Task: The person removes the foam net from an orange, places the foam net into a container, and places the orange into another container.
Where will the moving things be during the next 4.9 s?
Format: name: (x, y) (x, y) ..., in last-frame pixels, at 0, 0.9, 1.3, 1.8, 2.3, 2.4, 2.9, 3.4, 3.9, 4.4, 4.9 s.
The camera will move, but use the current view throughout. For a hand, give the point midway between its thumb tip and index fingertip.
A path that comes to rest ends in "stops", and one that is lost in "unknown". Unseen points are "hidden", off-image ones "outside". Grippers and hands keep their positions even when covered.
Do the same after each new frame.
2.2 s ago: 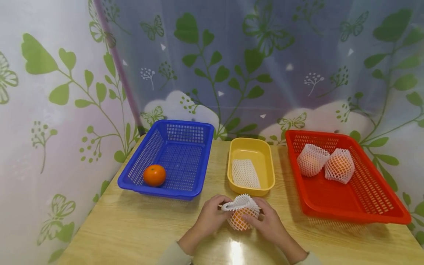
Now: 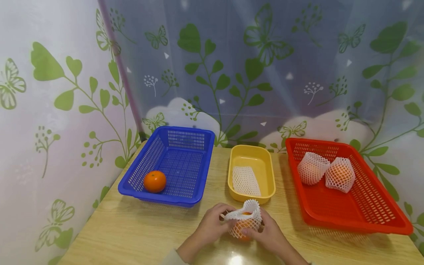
white foam net: (245, 216) (244, 216) (245, 214) (246, 214) (245, 209) (245, 209) (247, 209) (248, 209) (250, 215) (251, 214) (253, 212)
right hand: (243, 214) (244, 212) (245, 210) (244, 212) (245, 213) (245, 213) (248, 212) (248, 212) (249, 211) (249, 212) (252, 209)

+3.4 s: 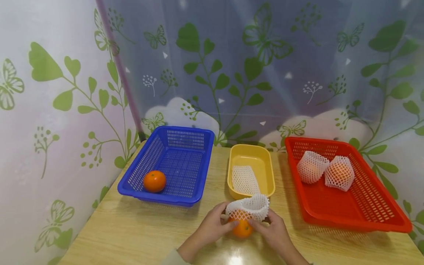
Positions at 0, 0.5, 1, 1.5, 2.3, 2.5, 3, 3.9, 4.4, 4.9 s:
white foam net: (248, 208) (249, 214) (250, 213) (253, 212) (255, 180) (252, 170) stops
left hand: (237, 209) (235, 212) (240, 213) (240, 209) (241, 218) stops
right hand: (248, 211) (249, 211) (249, 211) (252, 208) (253, 182) (254, 175) (254, 172) (246, 176) (242, 180) (239, 182)

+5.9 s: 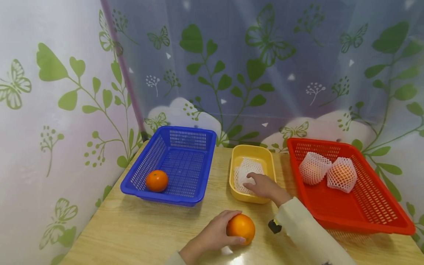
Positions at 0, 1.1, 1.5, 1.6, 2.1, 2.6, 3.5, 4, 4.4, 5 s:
orange: (241, 229) (232, 235) (220, 239) (217, 239) (203, 218) (191, 188) (173, 170) (175, 170) (179, 176) (180, 182)
left hand: (243, 221) (233, 225) (220, 228) (218, 227) (203, 204) (190, 178) (173, 160) (177, 162) (183, 170) (187, 177)
right hand: (244, 178) (221, 173) (211, 176) (208, 177) (204, 180) (203, 181) unknown

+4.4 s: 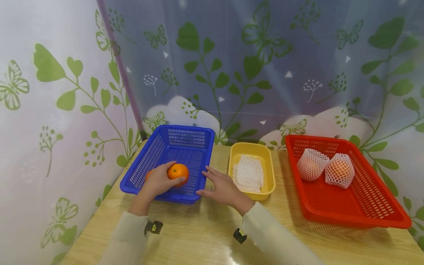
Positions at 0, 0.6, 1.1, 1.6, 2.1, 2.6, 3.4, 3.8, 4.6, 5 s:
orange: (178, 174) (179, 180) (179, 183) (178, 184) (175, 186) stops
left hand: (182, 168) (186, 175) (185, 179) (186, 179) (187, 173) (191, 166) (233, 178) (250, 184) (294, 194) (305, 198)

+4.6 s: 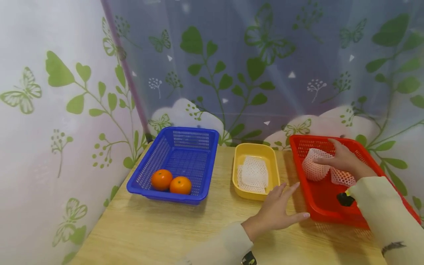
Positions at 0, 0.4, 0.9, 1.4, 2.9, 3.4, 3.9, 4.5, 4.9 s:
orange in white foam net: (316, 165) (316, 165) (315, 165) (314, 168) (316, 171) (317, 168) (318, 169) (312, 169) (298, 174)
left hand: (299, 194) (310, 198) (312, 199) (310, 200) (310, 200) (310, 201) (309, 200) (293, 171) (285, 163)
right hand: (316, 149) (312, 153) (308, 158) (309, 162) (307, 166) (312, 162) (314, 162) (306, 164) (291, 169)

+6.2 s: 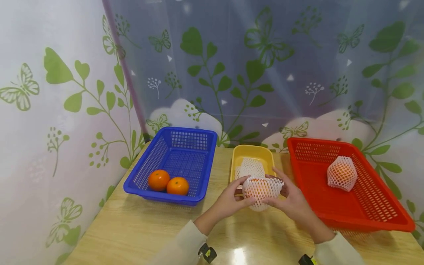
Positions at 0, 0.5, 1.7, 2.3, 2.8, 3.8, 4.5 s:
orange in white foam net: (261, 193) (251, 209) (247, 223) stops
left hand: (252, 185) (244, 201) (241, 210) stops
right hand: (265, 181) (250, 202) (244, 212) (246, 209) (247, 208) (247, 206) (245, 212)

